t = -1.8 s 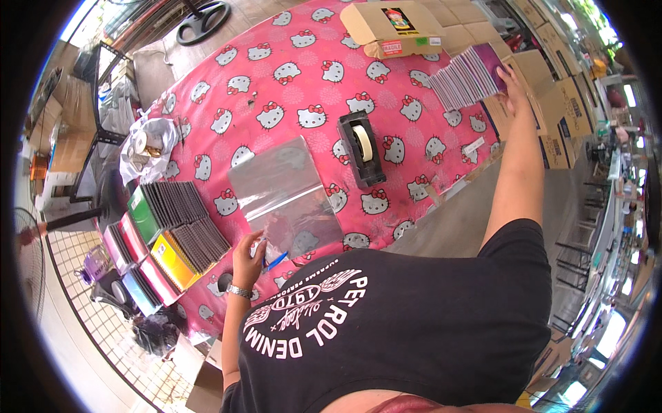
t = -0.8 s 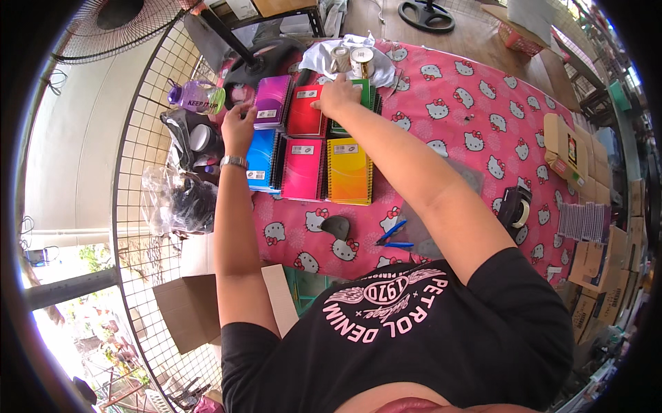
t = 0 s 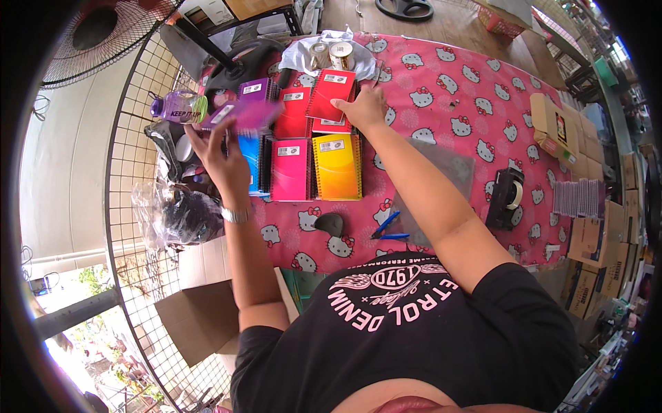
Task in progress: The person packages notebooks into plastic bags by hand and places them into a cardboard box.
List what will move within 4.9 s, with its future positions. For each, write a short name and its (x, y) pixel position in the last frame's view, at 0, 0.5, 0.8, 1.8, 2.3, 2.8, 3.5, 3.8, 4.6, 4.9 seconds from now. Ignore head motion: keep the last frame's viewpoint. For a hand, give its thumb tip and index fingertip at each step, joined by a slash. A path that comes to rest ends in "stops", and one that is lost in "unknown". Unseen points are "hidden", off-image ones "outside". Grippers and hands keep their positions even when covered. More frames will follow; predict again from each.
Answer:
bunch of colorful spiral notebooks: (244, 115) (293, 213) (294, 228) (315, 243) (310, 248) (293, 262) (374, 252) (436, 211) (428, 218) (433, 215)
left hand: (228, 136)/(228, 119) (281, 236)/(267, 203) (288, 242)/(272, 222) (304, 246)/(300, 232) (298, 255)/(299, 238) (262, 280)/(277, 247) (357, 249)/(359, 234) (433, 230)/(427, 195) (423, 229)/(426, 201) (424, 228)/(428, 198)
right hand: (335, 104)/(361, 90) (336, 85)/(357, 71) (331, 79)/(353, 58) (347, 157)/(364, 134) (293, 163)/(306, 120) (256, 208)/(247, 158) (382, 253)/(386, 213) (436, 230)/(450, 196) (426, 230)/(441, 201) (420, 243)/(428, 209)

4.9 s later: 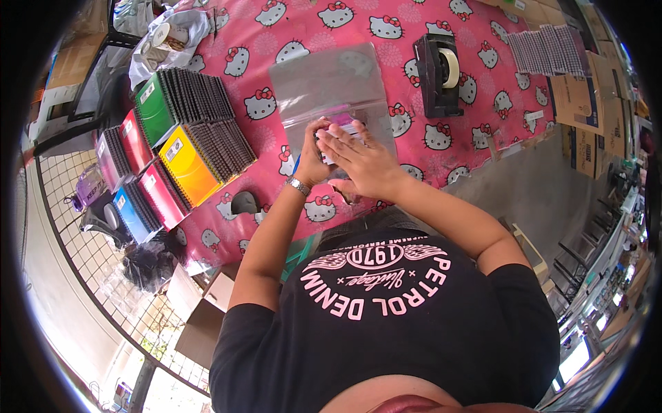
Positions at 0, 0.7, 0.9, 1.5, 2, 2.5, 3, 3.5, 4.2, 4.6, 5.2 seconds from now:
bunch of colorful spiral notebooks: (339, 142) (340, 146) (340, 131) (333, 110) stops
blue-handled pliers: (296, 165) (296, 165) (296, 165) (296, 165) (296, 165) (298, 182) (290, 180) (290, 167) (301, 179) (305, 175) (305, 175)
left hand: (343, 158)/(327, 123) (341, 159)/(331, 127) (330, 152)/(326, 117) (314, 111)/(314, 107) (297, 139)/(288, 129) (293, 177)/(288, 170) (289, 176)/(286, 169) (292, 161)/(294, 156) (297, 177)/(293, 171) (302, 149)/(301, 140) (312, 153)/(307, 137)
right hand: (338, 184)/(322, 143) (355, 165)/(345, 125) (353, 148)/(348, 111) (349, 109)/(358, 111) (353, 149)/(358, 142) (334, 161)/(334, 154) (326, 173)/(327, 164) (315, 166)/(323, 162) (329, 158)/(329, 156) (337, 156)/(330, 144) (381, 104)/(380, 99)

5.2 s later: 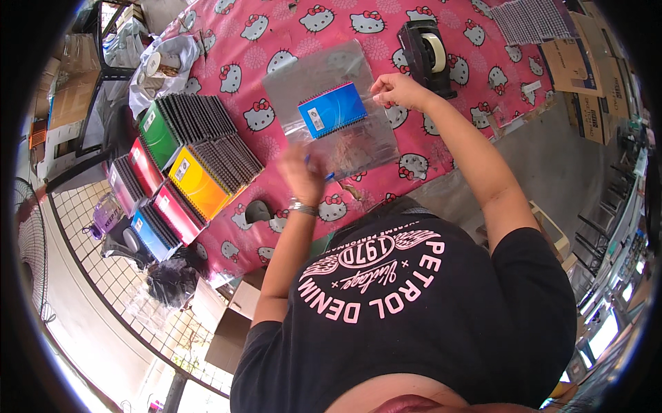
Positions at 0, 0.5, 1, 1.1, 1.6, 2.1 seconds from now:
left hand: (315, 155)/(307, 140) (359, 146)/(346, 117) (359, 150)/(350, 117) (357, 151)/(352, 118) (348, 141)/(349, 116) (298, 108)/(300, 95)
right hand: (376, 98)/(374, 93) (324, 99)/(320, 85) (322, 78)/(334, 88) (324, 80)/(332, 87) (320, 69)/(315, 62) (340, 113)/(329, 91)

